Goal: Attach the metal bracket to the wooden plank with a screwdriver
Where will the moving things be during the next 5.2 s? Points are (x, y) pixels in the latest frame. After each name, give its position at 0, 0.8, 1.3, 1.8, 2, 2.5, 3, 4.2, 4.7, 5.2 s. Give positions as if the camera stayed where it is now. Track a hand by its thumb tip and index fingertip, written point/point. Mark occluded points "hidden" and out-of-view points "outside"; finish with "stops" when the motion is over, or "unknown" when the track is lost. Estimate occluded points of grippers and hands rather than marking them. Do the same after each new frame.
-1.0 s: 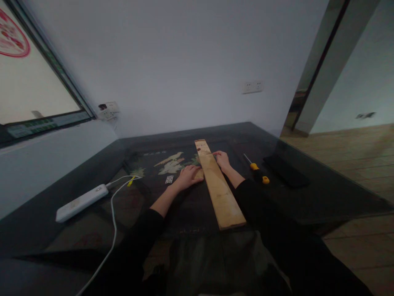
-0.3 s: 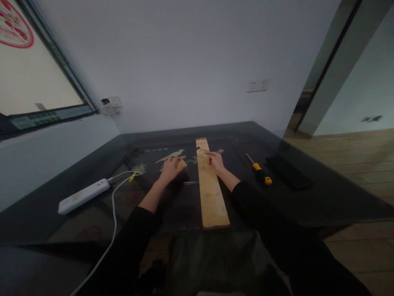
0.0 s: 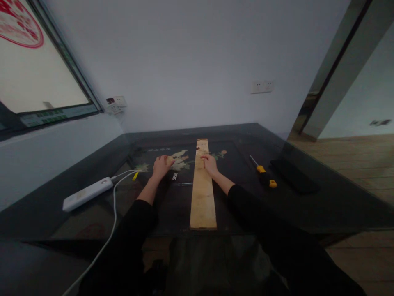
long wooden plank: (207, 183) (191, 187) stops
yellow and black screwdriver: (263, 173) (263, 173) (263, 173) (263, 173) (263, 173) (263, 172) (248, 169) hidden (182, 159) (182, 160)
left hand: (174, 161)/(168, 157) (181, 166)/(177, 160) (177, 164)/(174, 160) (177, 164)/(176, 161) (177, 167)/(178, 163) (184, 170)/(187, 165) (183, 169)/(187, 164) (175, 173)/(181, 170) (175, 175)/(178, 173) (172, 173)/(175, 170)

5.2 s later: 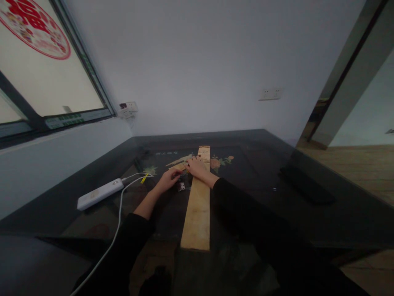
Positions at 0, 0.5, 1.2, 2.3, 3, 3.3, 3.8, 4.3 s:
left hand: (179, 176)/(183, 173) (180, 178)/(185, 175) (184, 180)/(187, 180) (176, 173)/(180, 170) (176, 173)/(179, 170) (176, 173)/(178, 170) (170, 167)/(173, 169) (163, 166)/(164, 171)
right hand: (185, 165)/(187, 162) (173, 203)/(180, 197) (169, 212)/(178, 200) (170, 214)/(174, 201) (194, 190)/(197, 178) (191, 189)/(195, 178) (213, 177)/(214, 174) (260, 161)/(263, 170)

